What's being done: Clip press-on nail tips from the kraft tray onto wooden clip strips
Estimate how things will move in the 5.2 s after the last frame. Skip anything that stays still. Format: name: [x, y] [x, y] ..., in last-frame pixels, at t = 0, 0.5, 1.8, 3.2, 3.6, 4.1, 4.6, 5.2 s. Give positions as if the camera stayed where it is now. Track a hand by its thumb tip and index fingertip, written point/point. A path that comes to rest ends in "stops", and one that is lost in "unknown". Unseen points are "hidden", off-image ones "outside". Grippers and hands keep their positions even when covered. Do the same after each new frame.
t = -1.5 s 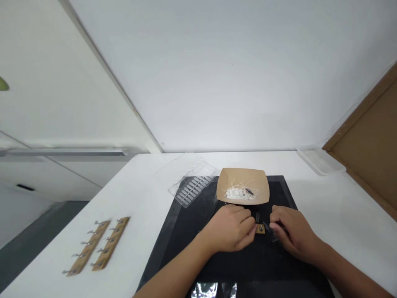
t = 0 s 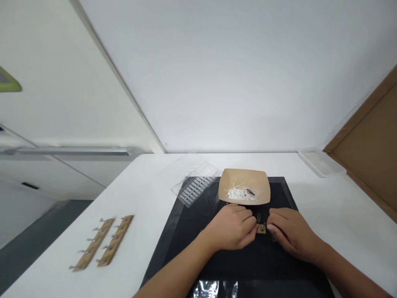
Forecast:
left hand: [256, 226]/[248, 230] [256, 226]/[250, 228] [255, 227]/[250, 228] [254, 227]/[248, 228] [257, 226]/[250, 226] [256, 227]/[247, 229] [254, 221]/[248, 224] [252, 217]/[248, 222]
right hand: [266, 225]/[273, 233] [263, 228]/[271, 235] [260, 238]/[262, 238] [264, 238]/[266, 238] [261, 236]/[267, 238] [263, 228]/[265, 230] [270, 213]/[272, 216] [271, 214]/[271, 209]

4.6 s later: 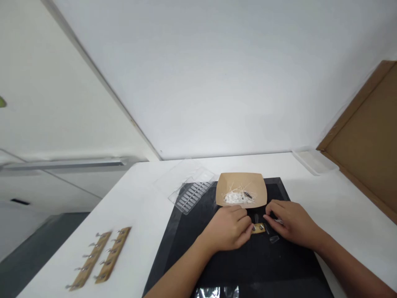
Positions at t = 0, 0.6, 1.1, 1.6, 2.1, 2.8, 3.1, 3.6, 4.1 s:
wooden clip strip: [257, 228] [257, 229] [258, 229] [259, 228] [260, 229] [263, 238] [263, 240] [258, 235] [258, 228]
left hand: [252, 226]/[246, 229] [250, 222]/[246, 227] [257, 232]/[252, 232] [257, 232]/[251, 234] [257, 230]/[251, 234] [256, 229]/[252, 233] [254, 228]/[250, 235] [248, 228]/[245, 237] [255, 237]/[252, 243]
right hand: [268, 216]/[270, 219] [268, 217]/[268, 212] [274, 218]/[274, 218] [288, 214]/[284, 217] [284, 232]/[282, 228] [284, 243]/[280, 230] [282, 240]/[279, 234] [282, 223]/[278, 226] [286, 214]/[277, 213]

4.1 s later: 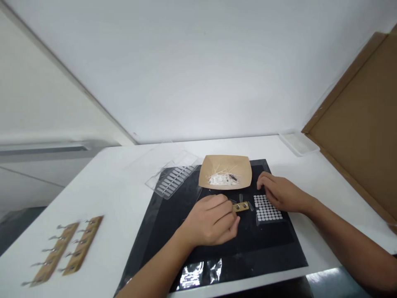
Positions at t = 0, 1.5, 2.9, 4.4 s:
left hand: [236, 215]/[233, 221] [243, 225]/[233, 231] stops
right hand: [268, 193]/[260, 192] [257, 204]/[257, 200] [258, 202]/[258, 204] [256, 201]/[258, 204]

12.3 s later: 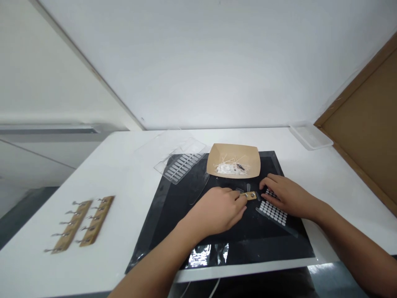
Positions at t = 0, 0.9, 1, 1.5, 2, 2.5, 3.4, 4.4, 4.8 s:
left hand: [244, 209]/[241, 206] [245, 208]/[238, 208] [245, 208]/[238, 208] [245, 208]/[239, 208] [244, 208]/[240, 207] [242, 209]/[241, 205] [249, 207]/[243, 208] [242, 204]/[236, 213] [241, 194]/[237, 203]

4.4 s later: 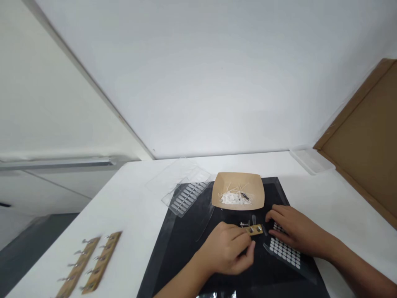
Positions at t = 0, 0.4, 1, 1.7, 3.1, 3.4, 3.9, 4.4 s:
left hand: [250, 241]/[244, 252] [248, 230]/[244, 240] [247, 226]/[244, 232] [232, 216]/[232, 217] [235, 221]/[234, 219] [237, 226]/[233, 228] [240, 228]/[238, 225] [242, 231]/[241, 229]
right hand: [273, 230]/[269, 225] [274, 230]/[269, 224] [273, 230]/[269, 225] [273, 230]/[269, 224] [266, 236]/[259, 226] stops

